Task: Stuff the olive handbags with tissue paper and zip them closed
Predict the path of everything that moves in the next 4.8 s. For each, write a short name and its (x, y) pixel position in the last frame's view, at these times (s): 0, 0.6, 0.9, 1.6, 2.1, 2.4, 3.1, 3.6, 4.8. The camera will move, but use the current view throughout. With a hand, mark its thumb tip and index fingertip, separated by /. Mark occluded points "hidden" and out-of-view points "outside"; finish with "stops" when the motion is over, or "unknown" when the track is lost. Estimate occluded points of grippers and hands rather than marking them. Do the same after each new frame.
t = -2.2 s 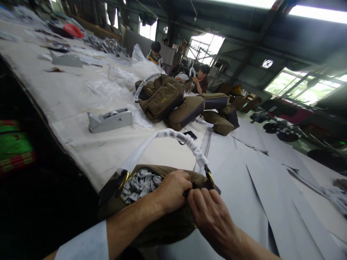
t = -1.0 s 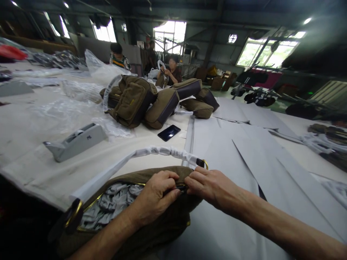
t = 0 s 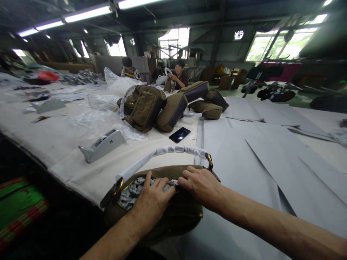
olive handbag with wrapped handle: (160, 202) (174, 204) (182, 207) (185, 189) (190, 194) (189, 190) (188, 194) (183, 199) (185, 194)
crumpled tissue paper stuffing: (136, 192) (176, 180) (186, 209) (192, 184) (199, 201) (201, 205) (194, 221) (193, 223) (197, 217)
left hand: (166, 199)/(174, 193) (174, 220)/(184, 213) (136, 180)/(138, 175) (185, 190)/(182, 169) (194, 190)/(187, 168) (189, 189)/(194, 169) (192, 183)/(192, 166) (191, 184)/(193, 166) (194, 189)/(193, 167)
right hand: (187, 186)/(185, 187) (188, 159)/(186, 159) (197, 163)/(199, 154) (179, 212)/(178, 203) (202, 196)/(210, 204) (201, 193)/(208, 206) (212, 198)/(203, 191) (208, 170)/(201, 161) (202, 176)/(199, 176)

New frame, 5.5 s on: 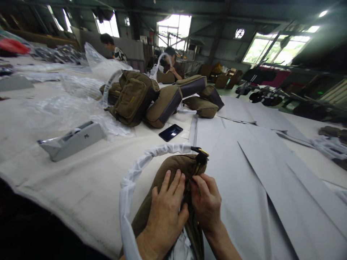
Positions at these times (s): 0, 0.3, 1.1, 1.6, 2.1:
olive handbag with wrapped handle: (173, 211) (172, 208) (180, 199) (182, 192) (180, 203)
crumpled tissue paper stuffing: (182, 248) (181, 243) (184, 213) (187, 203) (180, 236)
left hand: (179, 201)/(184, 176) (178, 200)/(182, 177) (209, 161)/(204, 162) (212, 156)/(201, 162) (211, 154)/(203, 155)
right hand: (193, 183)/(191, 177) (191, 180)/(188, 177) (195, 177)/(193, 171) (197, 183)/(192, 180) (190, 216)/(187, 215)

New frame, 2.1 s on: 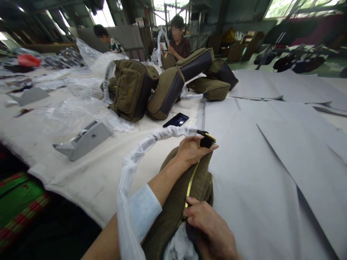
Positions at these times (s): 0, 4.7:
olive handbag with wrapped handle: (182, 206) (153, 224)
right hand: (192, 223)/(187, 222) (128, 256)/(124, 222)

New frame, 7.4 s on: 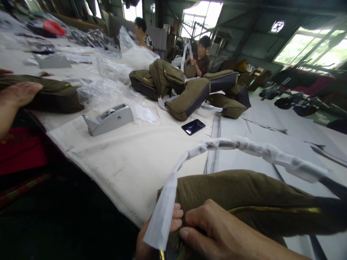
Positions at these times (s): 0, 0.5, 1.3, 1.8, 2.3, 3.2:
olive handbag with wrapped handle: (233, 213) (224, 209) (186, 191) (180, 195) (194, 165) (185, 198)
right hand: (186, 235)/(202, 246) (220, 229)/(207, 207) (193, 190)/(188, 167) (202, 174)/(201, 155) (284, 136)/(245, 140) (187, 184)/(180, 166)

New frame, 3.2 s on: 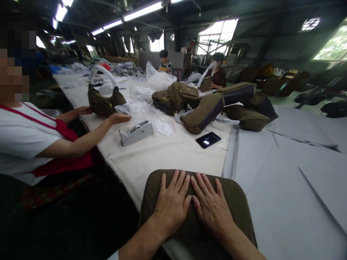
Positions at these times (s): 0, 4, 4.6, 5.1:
olive handbag with wrapped handle: (195, 209) (203, 101) stops
left hand: (190, 196)/(190, 177) outside (280, 251)/(268, 236) (212, 183)/(210, 178)

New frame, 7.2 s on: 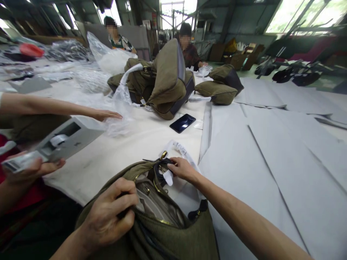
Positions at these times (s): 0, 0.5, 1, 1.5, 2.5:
olive handbag with wrapped handle: (152, 224) (172, 200) (197, 171) stops
sheet of white tissue paper: (298, 181) (298, 181) outside (332, 187) (308, 193)
right hand: (165, 165)/(165, 165) (217, 183)/(214, 169) (333, 239)/(322, 235) outside (255, 175)/(256, 171)

